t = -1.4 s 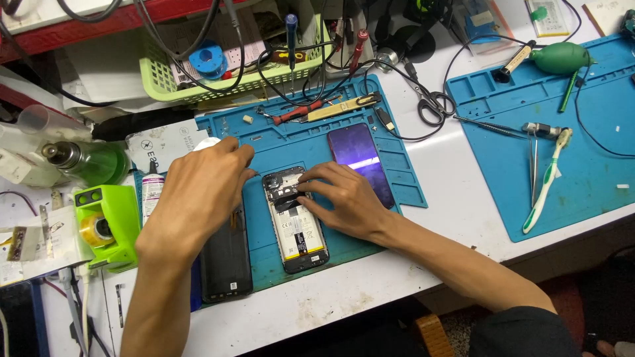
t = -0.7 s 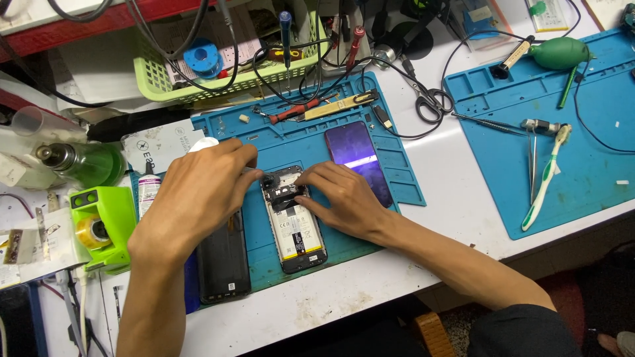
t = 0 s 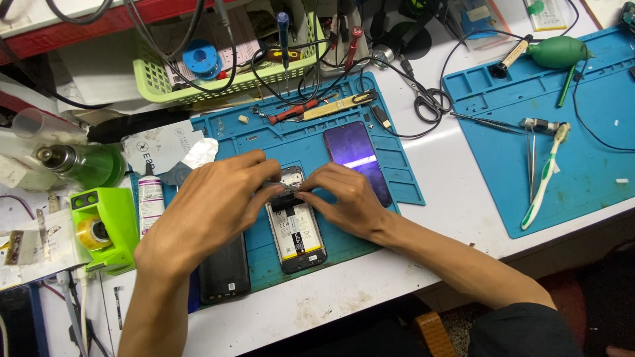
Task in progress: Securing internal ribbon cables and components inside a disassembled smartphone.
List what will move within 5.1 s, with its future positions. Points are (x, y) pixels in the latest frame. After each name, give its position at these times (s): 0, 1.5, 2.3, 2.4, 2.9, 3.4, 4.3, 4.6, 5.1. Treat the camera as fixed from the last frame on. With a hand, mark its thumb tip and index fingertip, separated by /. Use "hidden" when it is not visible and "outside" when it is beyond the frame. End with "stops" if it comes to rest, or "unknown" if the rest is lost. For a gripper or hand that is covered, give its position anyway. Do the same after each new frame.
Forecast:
left hand: (281, 189)/(265, 191) (252, 182)/(232, 192) (280, 192)/(262, 197) (281, 193)/(261, 198) (282, 199)/(265, 199) (285, 199)/(269, 199) (248, 185)/(228, 196) stops

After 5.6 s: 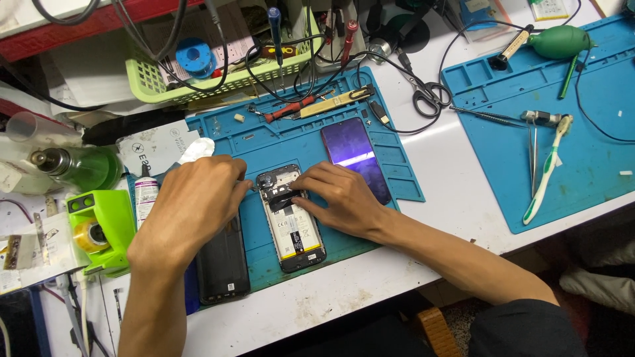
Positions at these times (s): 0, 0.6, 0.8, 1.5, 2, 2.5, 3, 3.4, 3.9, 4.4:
left hand: (245, 185)/(225, 195) (246, 184)/(225, 195) (245, 185)/(224, 195) (246, 190)/(237, 186) (238, 181)/(237, 184) (232, 183)/(239, 182) (249, 187)/(234, 182) (247, 184)/(246, 174) (246, 184)/(249, 176) (257, 183)/(242, 178)

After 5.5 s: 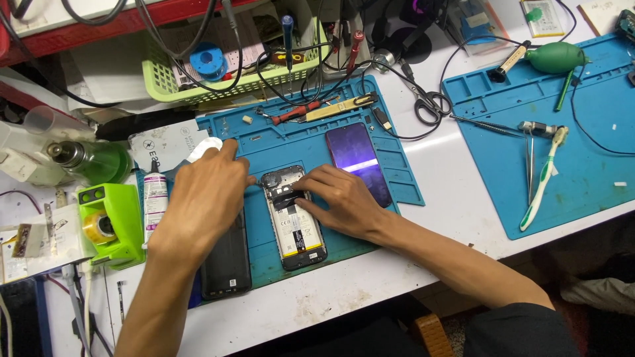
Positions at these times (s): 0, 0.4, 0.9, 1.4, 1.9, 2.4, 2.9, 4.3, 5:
small silver precision screwdriver: (254, 181) (266, 182) (265, 185) (262, 185) (266, 184) (268, 184) (276, 184) hidden hidden
left hand: (247, 178)/(238, 176) (265, 186)/(267, 178) (264, 191)/(272, 177) (264, 190)/(252, 192) (265, 187)/(251, 194) (265, 187)/(253, 191) (276, 193)/(269, 187) (290, 188)/(279, 185) (297, 179)/(281, 176)
right hand: (298, 198)/(293, 189) (299, 196)/(295, 187) (300, 193)/(294, 191) (299, 193)/(302, 188) (300, 195)/(298, 187) (300, 193)/(301, 185) (300, 190)/(303, 187) (298, 206)/(303, 180) (302, 206)/(306, 180)

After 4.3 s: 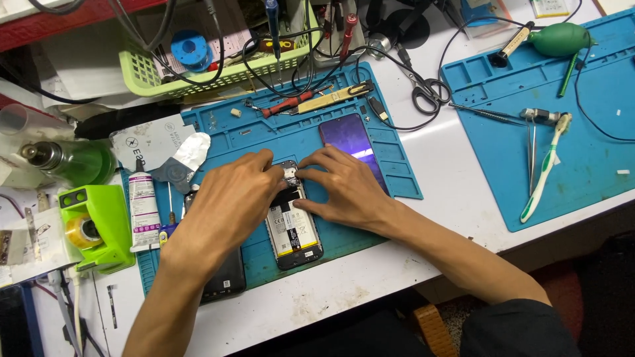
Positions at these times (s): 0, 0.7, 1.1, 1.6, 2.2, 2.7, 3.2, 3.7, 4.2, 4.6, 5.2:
small silver precision screwdriver: hidden hidden hidden hidden hidden hidden hidden (278, 169) (264, 173) stops
left hand: (283, 186)/(271, 183) (290, 176)/(272, 174) (291, 197)/(295, 170) (289, 180)/(292, 169) (290, 183)/(292, 169) (285, 182)/(291, 168) (283, 178)/(277, 173) (274, 170)/(272, 171) (274, 179)/(249, 184) (266, 176)/(241, 188) (265, 180)/(249, 176)
right hand: (292, 204)/(297, 176) (296, 203)/(299, 176) (296, 204)/(306, 177) (299, 203)/(307, 177) (298, 203)/(308, 178) (296, 204)/(307, 179) (297, 202)/(301, 180) (298, 185)/(300, 177) (301, 176)/(301, 169) (298, 178)/(298, 172) (295, 183)/(297, 174)

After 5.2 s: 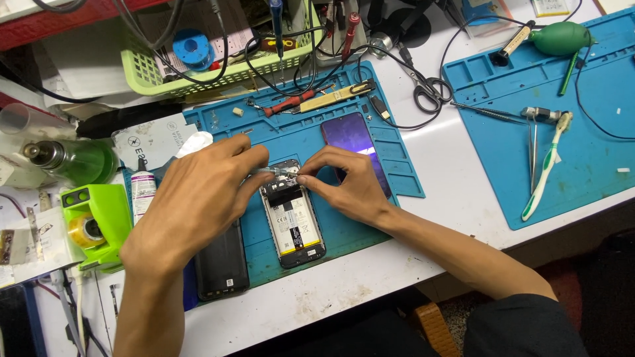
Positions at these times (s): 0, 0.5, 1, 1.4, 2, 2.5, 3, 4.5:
left hand: (269, 178)/(253, 175) (278, 177)/(253, 184) (245, 169)/(226, 174) (246, 169)/(231, 169) (215, 165)/(236, 164) (225, 160)/(243, 152) (222, 165)/(239, 162) (266, 177)/(250, 179)
right hand: (299, 181)/(300, 172) (297, 182)/(299, 174) (294, 191)/(295, 177) (295, 192)/(297, 178) (296, 192)/(297, 187) (295, 193)/(299, 191) (294, 193)/(296, 173) (294, 187)/(293, 171)

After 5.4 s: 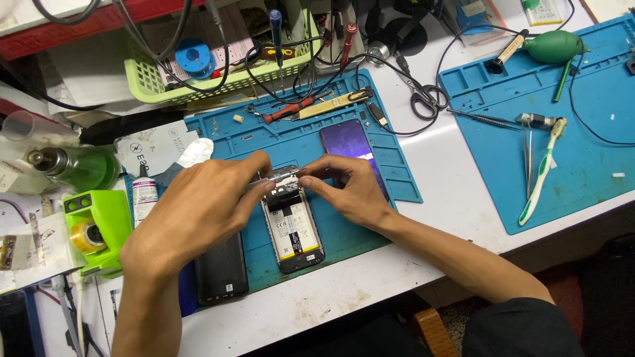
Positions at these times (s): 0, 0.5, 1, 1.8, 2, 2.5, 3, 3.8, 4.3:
left hand: (272, 189)/(254, 186) (267, 190)/(252, 189) (269, 189)/(251, 191) (270, 188)/(256, 187) (272, 189)/(258, 190) (271, 172)/(256, 174) (269, 170)/(264, 170) (280, 162)/(280, 157) (280, 160)/(276, 155)
right hand: (302, 182)/(299, 173) (302, 181)/(301, 176) (301, 183)/(300, 180) (300, 188)/(299, 183) (297, 189)/(296, 180) (296, 190)/(300, 185) (298, 191)/(302, 186) stops

